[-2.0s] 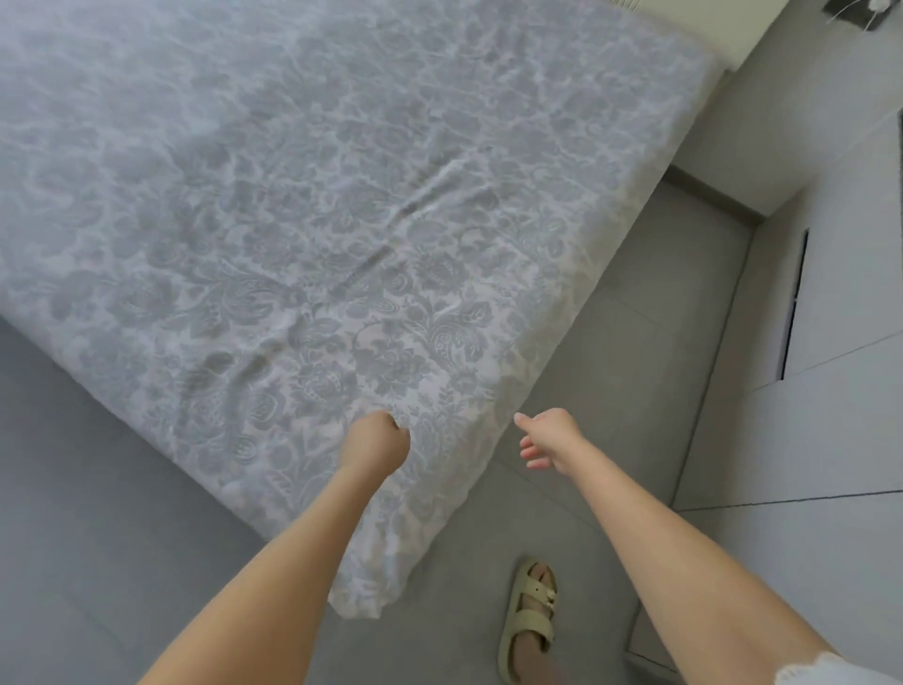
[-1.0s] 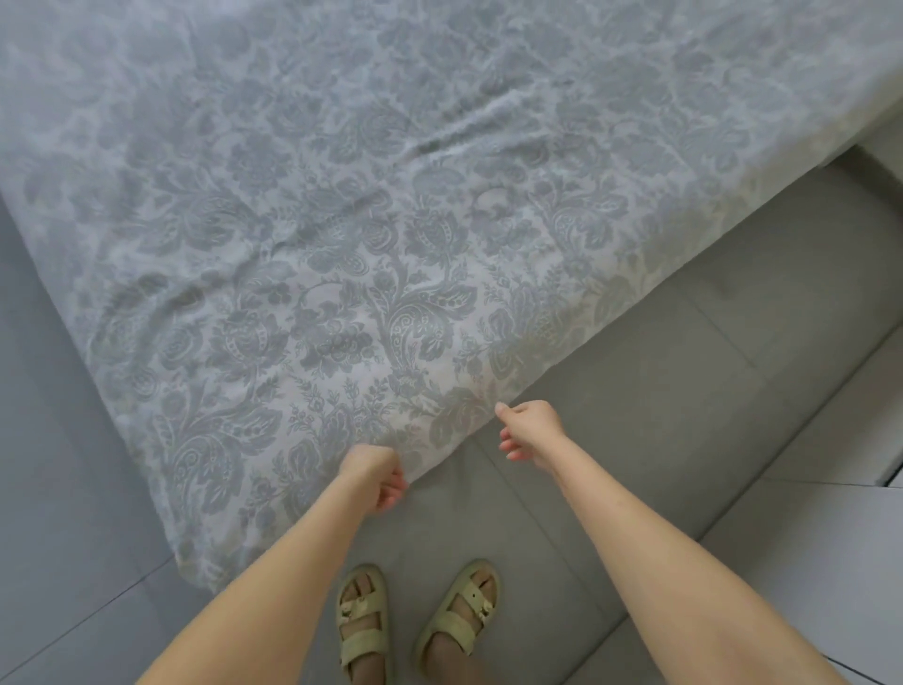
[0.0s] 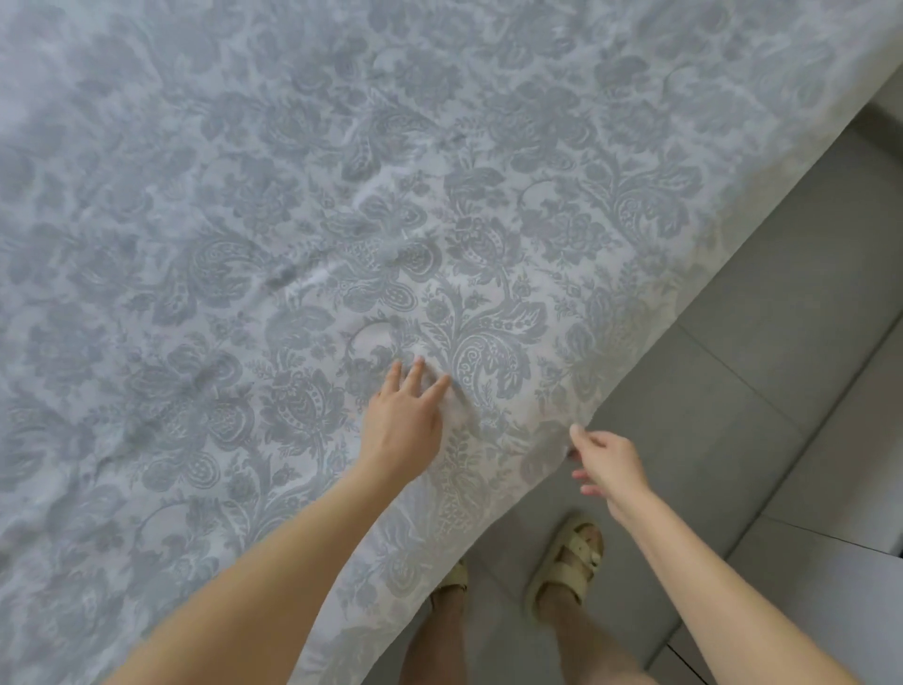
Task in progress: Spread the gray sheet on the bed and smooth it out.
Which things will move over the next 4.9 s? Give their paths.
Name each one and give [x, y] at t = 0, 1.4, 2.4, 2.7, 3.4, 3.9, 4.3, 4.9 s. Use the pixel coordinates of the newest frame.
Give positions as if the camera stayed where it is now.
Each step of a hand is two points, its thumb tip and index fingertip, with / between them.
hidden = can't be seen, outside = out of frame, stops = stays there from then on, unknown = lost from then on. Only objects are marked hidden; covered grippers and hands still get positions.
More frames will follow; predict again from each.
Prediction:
gray floral bed sheet: [310, 226] [269, 94] [269, 94] [269, 94] [269, 94] [269, 94] outside outside
left hand: [438, 400]/[450, 365] [838, 122]/[775, 113] unknown
right hand: [573, 426]/[566, 452] outside unknown

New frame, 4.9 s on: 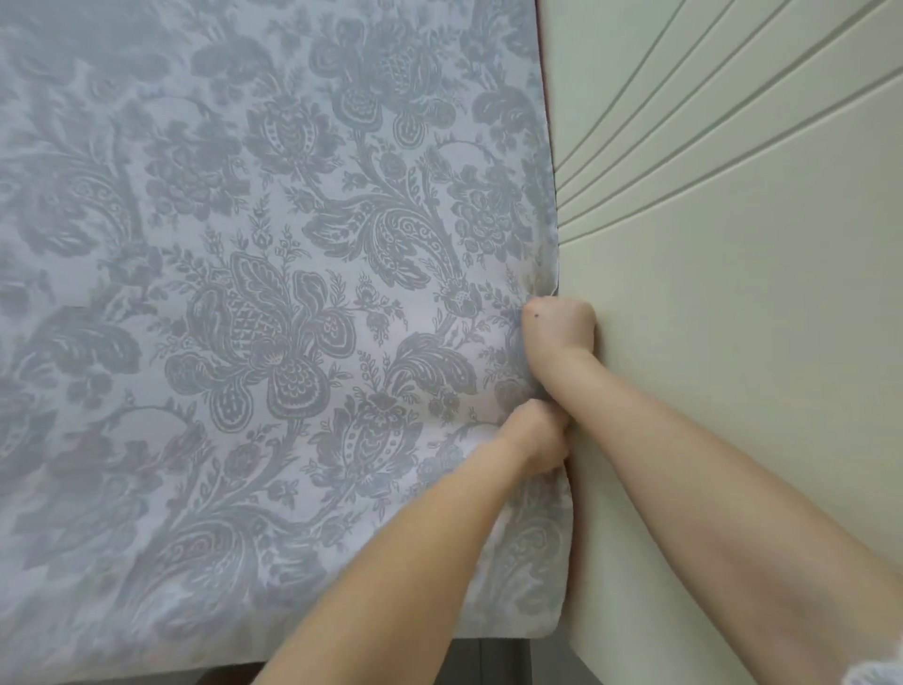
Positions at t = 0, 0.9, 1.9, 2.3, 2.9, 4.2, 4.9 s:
gray floral bed sheet: [240, 268] [218, 293] [314, 40] stops
left hand: [551, 433]/[550, 434] [529, 568]/[555, 544] outside/[162, 620] unknown
right hand: [550, 311]/[538, 307] [542, 449]/[553, 402] [463, 579]/[471, 604] unknown

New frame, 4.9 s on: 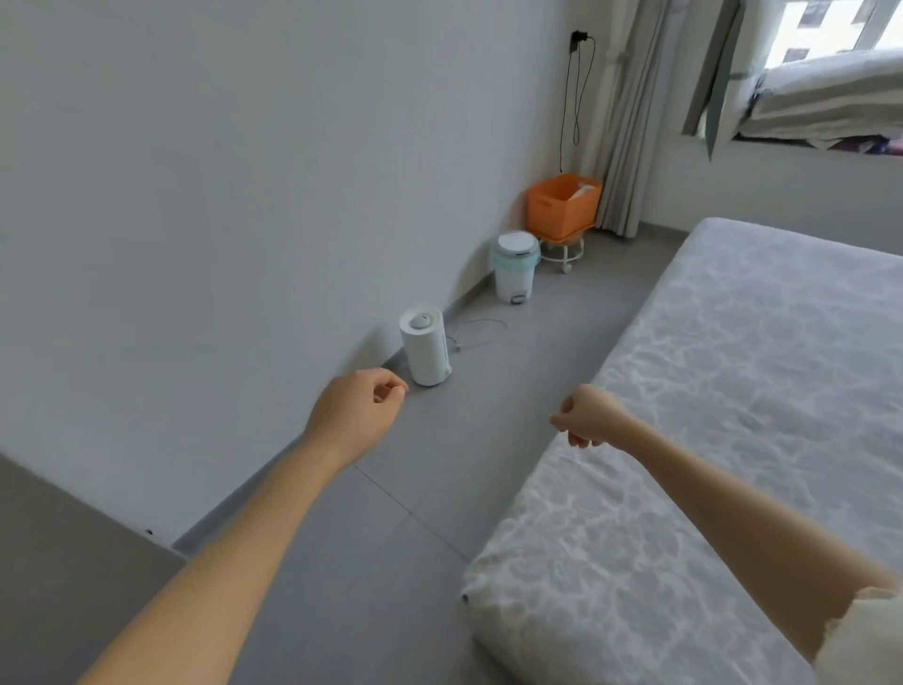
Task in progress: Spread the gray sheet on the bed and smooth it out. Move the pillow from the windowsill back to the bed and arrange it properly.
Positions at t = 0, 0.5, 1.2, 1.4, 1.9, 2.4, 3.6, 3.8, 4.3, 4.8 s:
floral pillow with gray ruffle: [835, 78] [835, 78] [835, 78] [835, 78] [835, 78] [835, 78] [837, 79] [836, 88] [852, 59] outside
left hand: [396, 383]/[406, 389] [379, 225]/[385, 234] [571, 113]/[571, 121] [603, 97]/[601, 101] [698, 64]/[696, 72] [750, 39]/[748, 45] [851, 48]/[843, 52] [847, 55]/[832, 61] outside outside
right hand: [557, 419]/[571, 439] [477, 296]/[475, 307] [598, 177]/[599, 192] [628, 159]/[628, 172] [728, 102]/[727, 111] [775, 67]/[772, 70] [868, 49]/[901, 51] [859, 64]/[894, 61] outside outside

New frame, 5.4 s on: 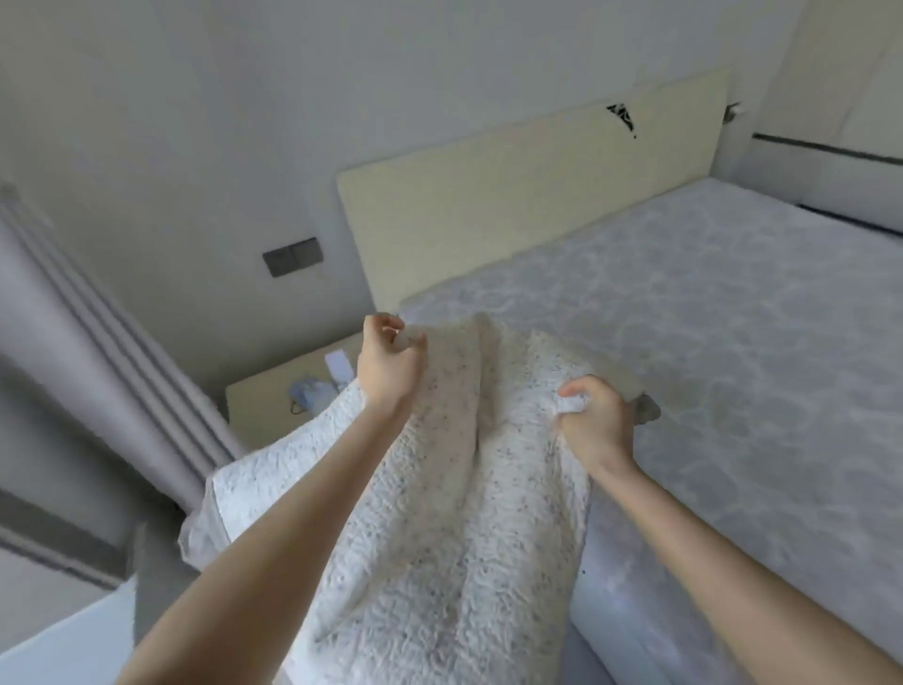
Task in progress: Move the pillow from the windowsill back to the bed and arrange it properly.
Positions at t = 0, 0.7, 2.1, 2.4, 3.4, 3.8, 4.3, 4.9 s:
floral pillow with gray ruffle: [444, 508] [524, 331] [587, 329] [599, 289] [663, 245] stops
left hand: [413, 338]/[400, 330] [524, 229]/[520, 222] [586, 269]/[573, 275] [613, 212]/[612, 207] [600, 241]/[597, 251] [646, 264]/[644, 268] [729, 591]/[707, 589] unknown
right hand: [564, 419]/[559, 393] [599, 294]/[595, 281] [632, 297]/[656, 302] [671, 240]/[683, 236] [651, 266]/[645, 275] [652, 308]/[635, 316] outside/[538, 676] unknown

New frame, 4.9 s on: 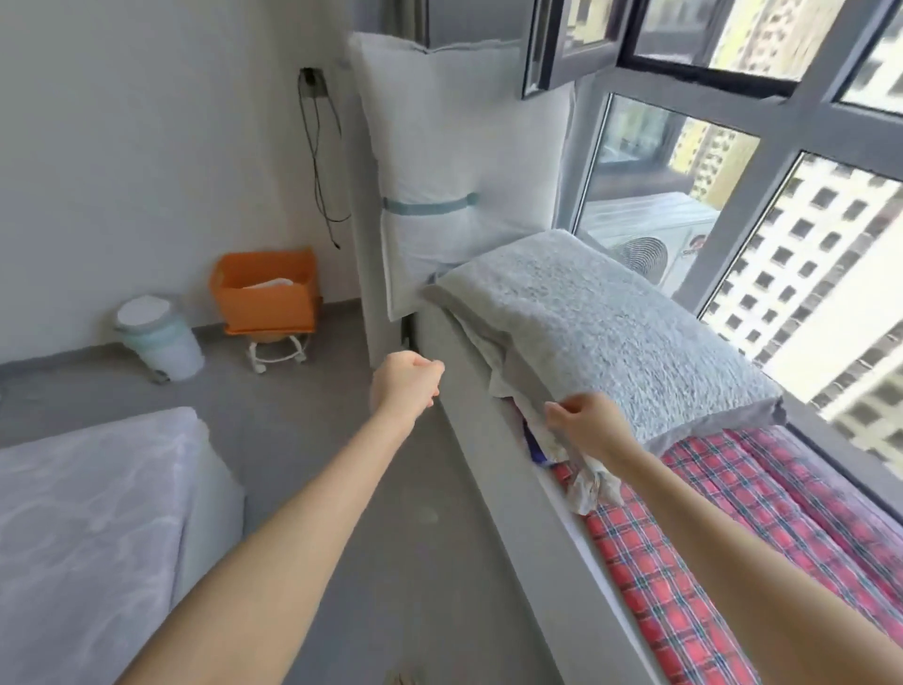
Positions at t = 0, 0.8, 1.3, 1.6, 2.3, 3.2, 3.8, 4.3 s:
floral pillow with gray ruffle: [600, 332] [594, 341] [588, 331] [536, 355] outside hidden hidden hidden
left hand: [435, 367]/[441, 377] [514, 287]/[488, 296] [507, 275]/[486, 284] [432, 320]/[413, 328] unknown
right hand: [551, 407]/[565, 435] [625, 277]/[643, 274] [609, 257]/[634, 255] [541, 258]/[558, 253] outside unknown

